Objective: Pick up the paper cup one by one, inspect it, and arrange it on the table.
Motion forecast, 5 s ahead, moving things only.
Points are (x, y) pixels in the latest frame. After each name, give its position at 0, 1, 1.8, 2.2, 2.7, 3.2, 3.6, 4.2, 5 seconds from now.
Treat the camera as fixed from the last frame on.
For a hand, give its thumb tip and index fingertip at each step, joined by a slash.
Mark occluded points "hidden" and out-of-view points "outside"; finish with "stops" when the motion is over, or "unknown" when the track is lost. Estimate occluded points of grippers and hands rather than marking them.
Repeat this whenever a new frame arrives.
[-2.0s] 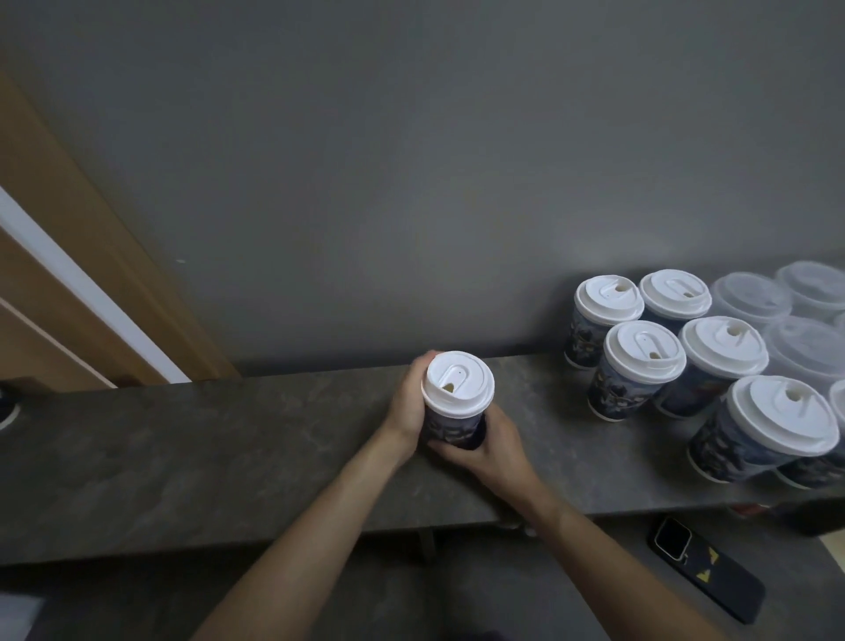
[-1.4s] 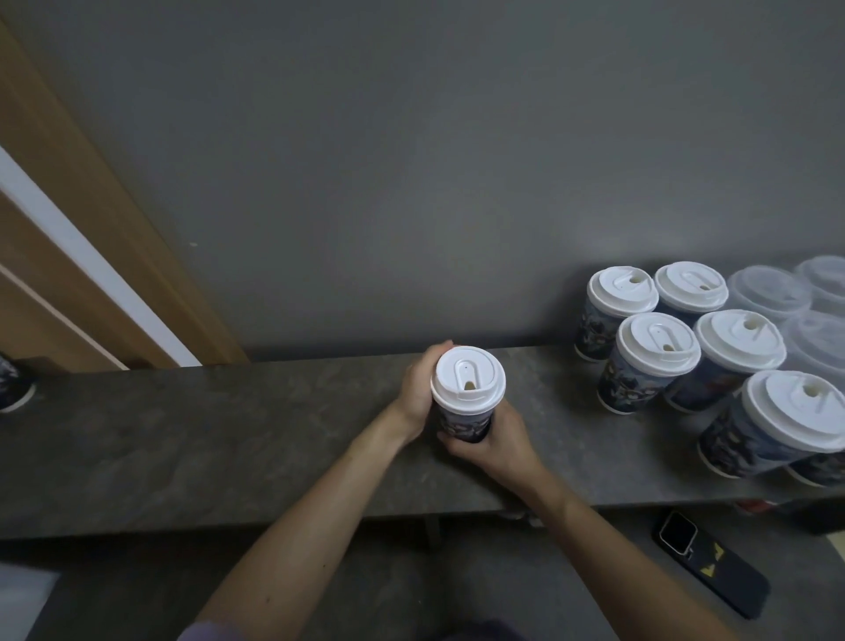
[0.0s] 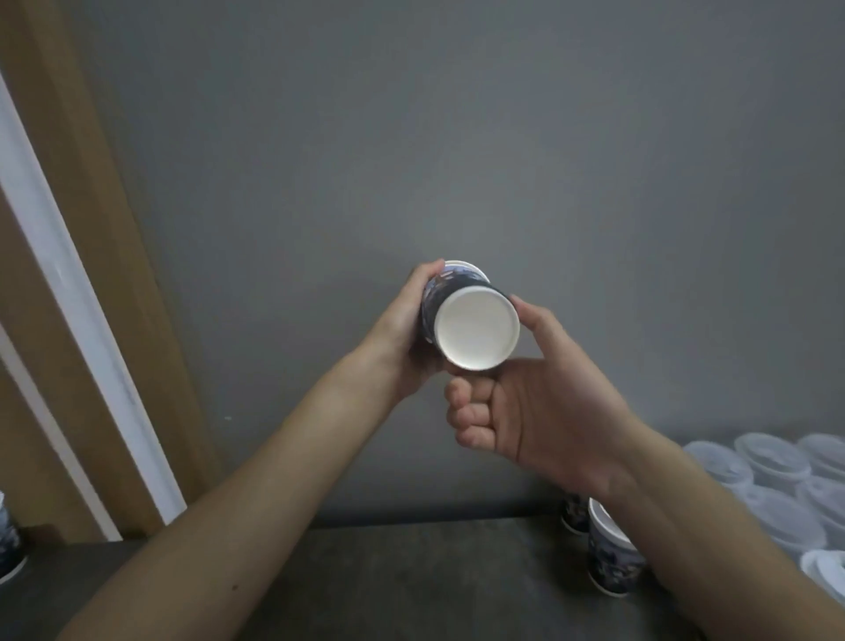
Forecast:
blue printed paper cup with white lid: (467, 315) (496, 286) (490, 302) (464, 307) (484, 313) (472, 328) (488, 336) (520, 469) (667, 618)
left hand: (448, 263)/(474, 291) (483, 226)/(501, 246) (470, 252)/(507, 278) (466, 247)/(456, 257) (472, 261)/(471, 255) (463, 276)/(464, 290) (468, 283)/(496, 324) (547, 470)/(511, 394) outside/(671, 587)
right hand: (499, 299)/(456, 380) (557, 289)/(467, 350) (537, 281)/(455, 340) (500, 327)/(440, 377) (538, 335)/(448, 387) (504, 318)/(449, 385) (531, 327)/(449, 371) (501, 543)/(528, 492) outside/(676, 619)

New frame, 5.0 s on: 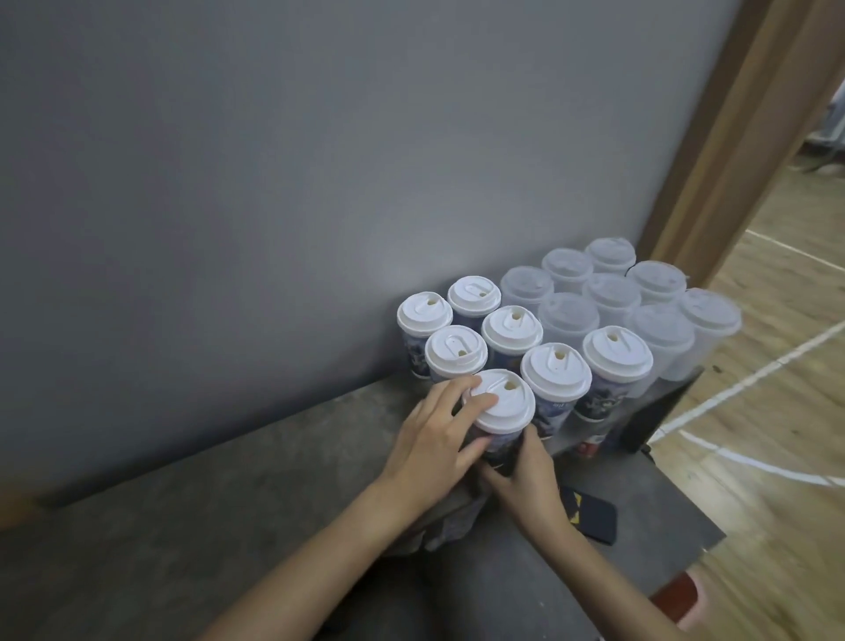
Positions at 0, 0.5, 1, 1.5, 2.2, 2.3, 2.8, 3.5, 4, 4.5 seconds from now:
blue printed paper cup with white lid: hidden hidden outside outside outside outside outside (156, 483) (315, 442) (325, 444)
blue printed paper cup with white lid: hidden hidden hidden outside outside outside outside outside (155, 472) (147, 475)
left hand: (486, 442)/(491, 398) (471, 449)/(467, 397) (318, 545)/(301, 519) outside outside outside outside outside (196, 465)/(136, 424) (335, 452)/(295, 397)
right hand: (476, 464)/(501, 417) (494, 504)/(518, 471) (401, 525)/(397, 508) (155, 635)/(143, 619) outside outside outside (115, 542)/(133, 449) (289, 488)/(305, 415) (315, 492)/(319, 425)

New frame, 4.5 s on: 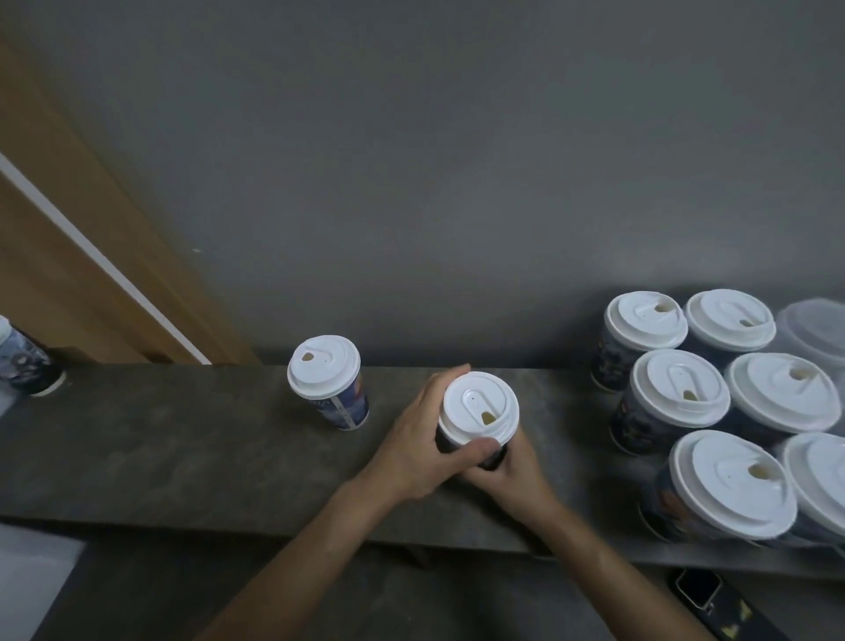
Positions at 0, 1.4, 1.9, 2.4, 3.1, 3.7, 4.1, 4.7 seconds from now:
blue printed paper cup with white lid: (478, 419) (480, 416) (484, 412) (479, 415) (465, 415) (459, 419) (459, 416) (475, 411)
left hand: (495, 444)/(470, 366) (500, 433)/(474, 366) (511, 428)/(474, 365) (506, 440)/(489, 368) (485, 433)/(461, 367) (489, 439)/(460, 373) (486, 436)/(460, 374) (499, 434)/(470, 365)
right hand: (454, 461)/(478, 397) (444, 457)/(480, 391) (450, 450)/(490, 387) (448, 455)/(480, 392) (437, 459)/(467, 394) (431, 465)/(461, 396) (433, 460)/(464, 396) (439, 453)/(471, 389)

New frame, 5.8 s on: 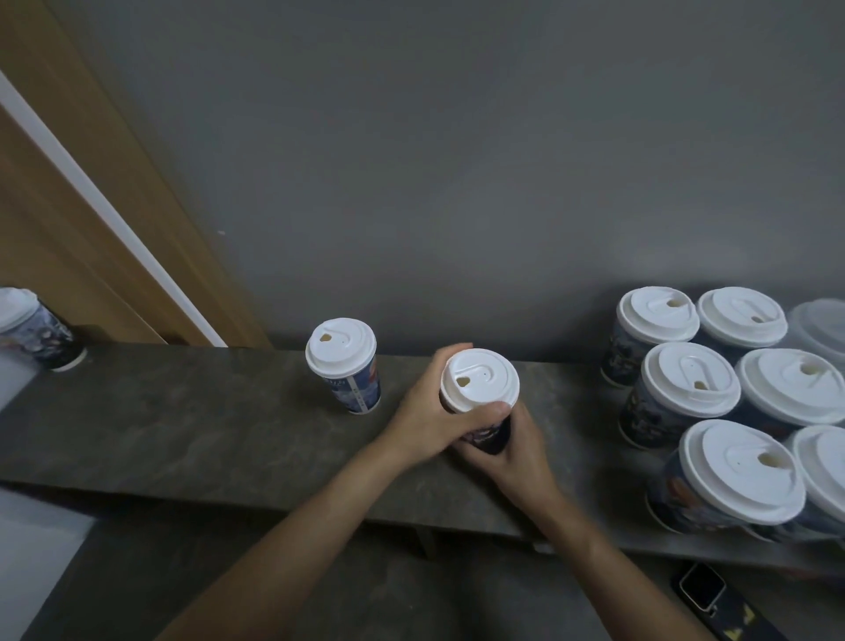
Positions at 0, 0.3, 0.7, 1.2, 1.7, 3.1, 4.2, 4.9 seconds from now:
left hand: (501, 411)/(472, 349) (500, 418)/(471, 355) (497, 422)/(471, 362) (437, 374)/(470, 373) (448, 363)/(482, 372) (453, 362)/(478, 374) (464, 352)/(496, 371) (450, 371)/(480, 375)
right hand: (452, 439)/(482, 387) (441, 441)/(470, 386) (439, 444)/(470, 381) (437, 453)/(478, 382) (446, 454)/(475, 390) (442, 450)/(473, 388) (453, 453)/(477, 394) (446, 453)/(474, 389)

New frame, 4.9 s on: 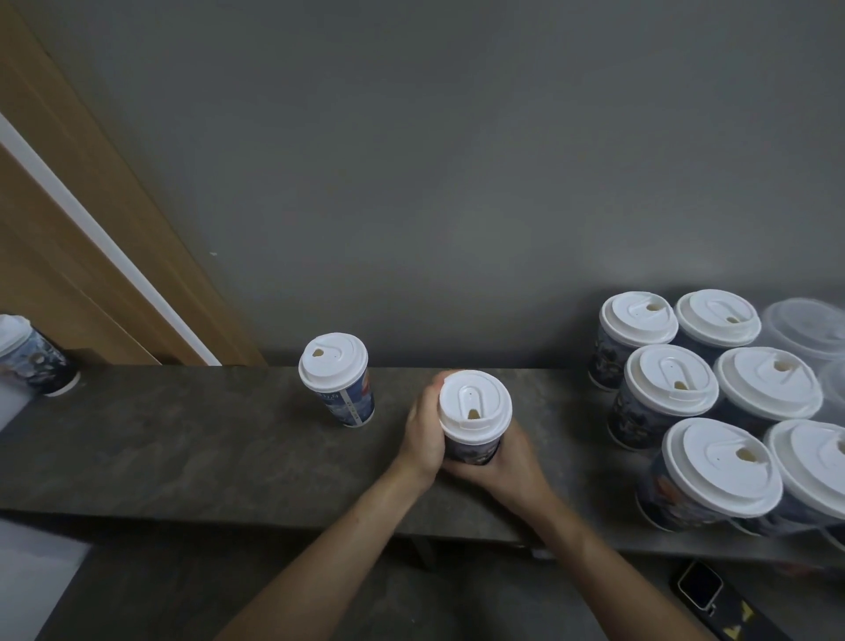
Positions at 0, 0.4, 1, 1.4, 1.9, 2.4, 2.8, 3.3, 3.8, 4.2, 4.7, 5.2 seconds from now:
blue printed paper cup with white lid: (474, 416) (458, 402) (480, 378) (481, 380) (471, 371) (494, 374) (494, 375) (480, 373) (498, 377) (482, 374) (547, 355) (562, 330)
left hand: (440, 381)/(470, 384) (430, 366)/(456, 366) (446, 319)/(488, 351) (461, 335)/(483, 369) (455, 312)/(461, 331) (479, 333)/(495, 335) (488, 325)/(499, 373) (481, 323)/(477, 310) (491, 323)/(505, 359) (478, 333)/(468, 316) (571, 386)/(530, 331) (584, 364)/(538, 313)
right hand: (440, 462)/(465, 398) (446, 454)/(468, 414) (501, 361)/(446, 407) (502, 354)/(445, 401) (492, 368)/(438, 419) (516, 385)/(437, 421) (521, 365)/(443, 405) (518, 392)/(442, 427) (535, 372)/(472, 425) (488, 400)/(472, 411) (518, 455)/(550, 410) (549, 449)/(552, 430)

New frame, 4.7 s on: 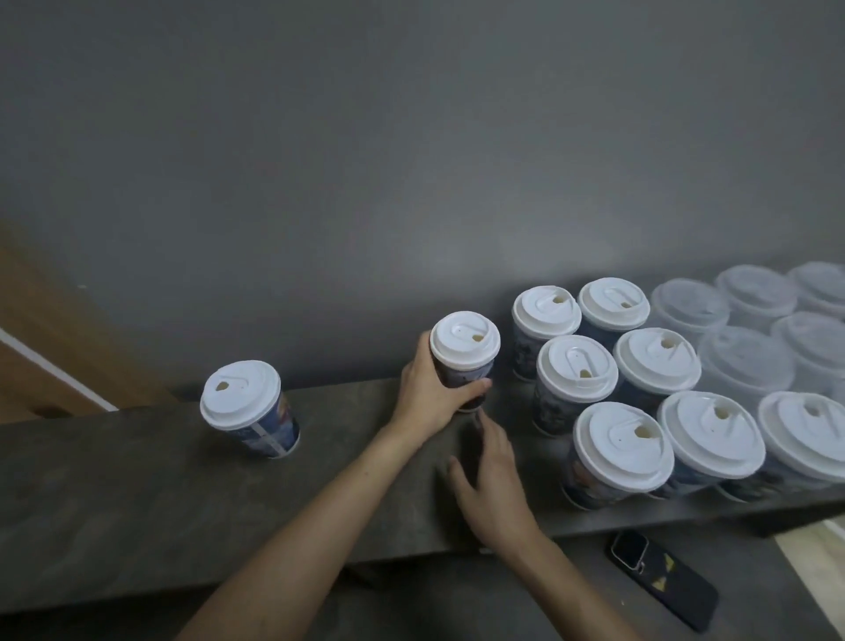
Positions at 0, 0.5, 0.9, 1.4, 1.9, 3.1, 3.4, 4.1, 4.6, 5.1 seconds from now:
blue printed paper cup with white lid: (465, 358) (479, 331) (478, 338) stops
blue printed paper cup with white lid: (251, 408) (251, 408) (251, 408) (395, 424) (400, 426) (396, 430) (395, 431) (395, 436) (386, 433) (387, 432)
left hand: (491, 385)/(449, 335) (503, 361)/(456, 315) (389, 376)/(385, 351) (434, 445)/(402, 373) (427, 437)/(385, 382) (358, 399)/(381, 379) (352, 411)/(381, 389) (372, 390)/(401, 390) (359, 386)/(387, 388) (356, 405)/(381, 389)
right hand: (448, 461)/(476, 410) (475, 452)/(479, 431) (458, 456)/(453, 446) (367, 472)/(386, 405) (386, 469)/(404, 405) (379, 480)/(406, 416) (362, 482)/(404, 408) (372, 483)/(393, 410) (367, 484)/(391, 421) (362, 481)/(393, 412)

